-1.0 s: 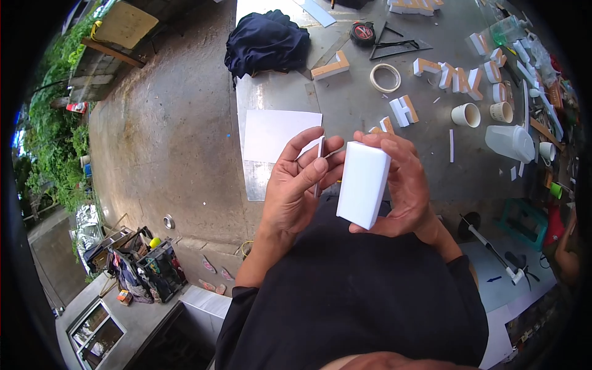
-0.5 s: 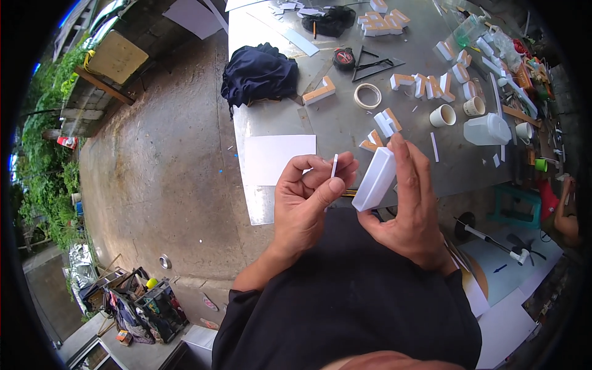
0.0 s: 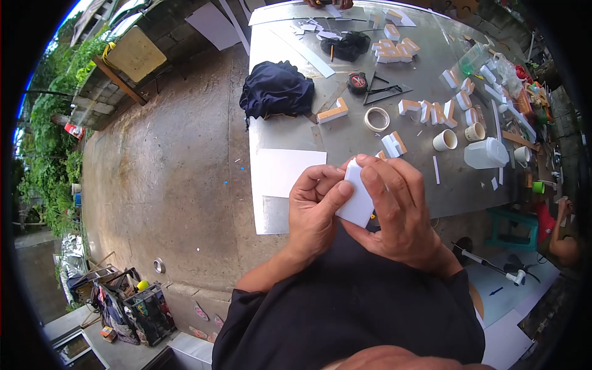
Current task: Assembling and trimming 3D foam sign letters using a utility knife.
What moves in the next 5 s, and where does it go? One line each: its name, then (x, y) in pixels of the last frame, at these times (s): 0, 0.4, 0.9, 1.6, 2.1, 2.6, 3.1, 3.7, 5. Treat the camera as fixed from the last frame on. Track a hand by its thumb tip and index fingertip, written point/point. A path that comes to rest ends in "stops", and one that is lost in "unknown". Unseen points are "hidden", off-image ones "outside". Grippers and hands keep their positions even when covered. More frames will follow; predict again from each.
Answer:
white foam letter block with a brown edge: (357, 196) (358, 200) (374, 198) (357, 188) (344, 221) (324, 223) (358, 198) (352, 190) (349, 188)
left hand: (343, 190)/(334, 172) (336, 189)/(334, 177) (347, 202)/(357, 171) (337, 204)/(341, 155) (330, 229)/(343, 201) (300, 227)/(324, 199) (339, 221)/(342, 187) (331, 209)/(335, 184) (316, 206)/(328, 160)
right hand: (350, 209)/(359, 166) (339, 208)/(360, 176) (348, 215)/(368, 158) (346, 201)/(339, 141) (331, 229)/(330, 187) (324, 224)/(342, 195) (341, 249)/(368, 166) (356, 203)/(340, 191) (367, 201)/(350, 149)

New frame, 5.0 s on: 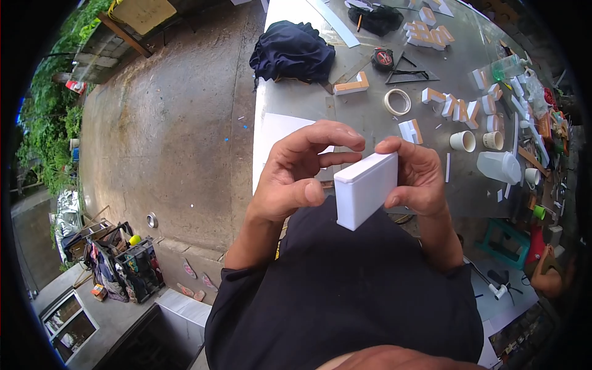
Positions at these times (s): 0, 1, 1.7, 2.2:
white foam letter block with a brown edge: (366, 190) (329, 182) (339, 202) (340, 177)
left hand: (330, 215)/(351, 158) (268, 161)/(351, 136) (279, 209)/(365, 178) (283, 162)/(353, 137)
right hand: (384, 207)/(375, 144) (351, 234)/(368, 112) (352, 237)/(383, 133) (356, 230)/(392, 115)

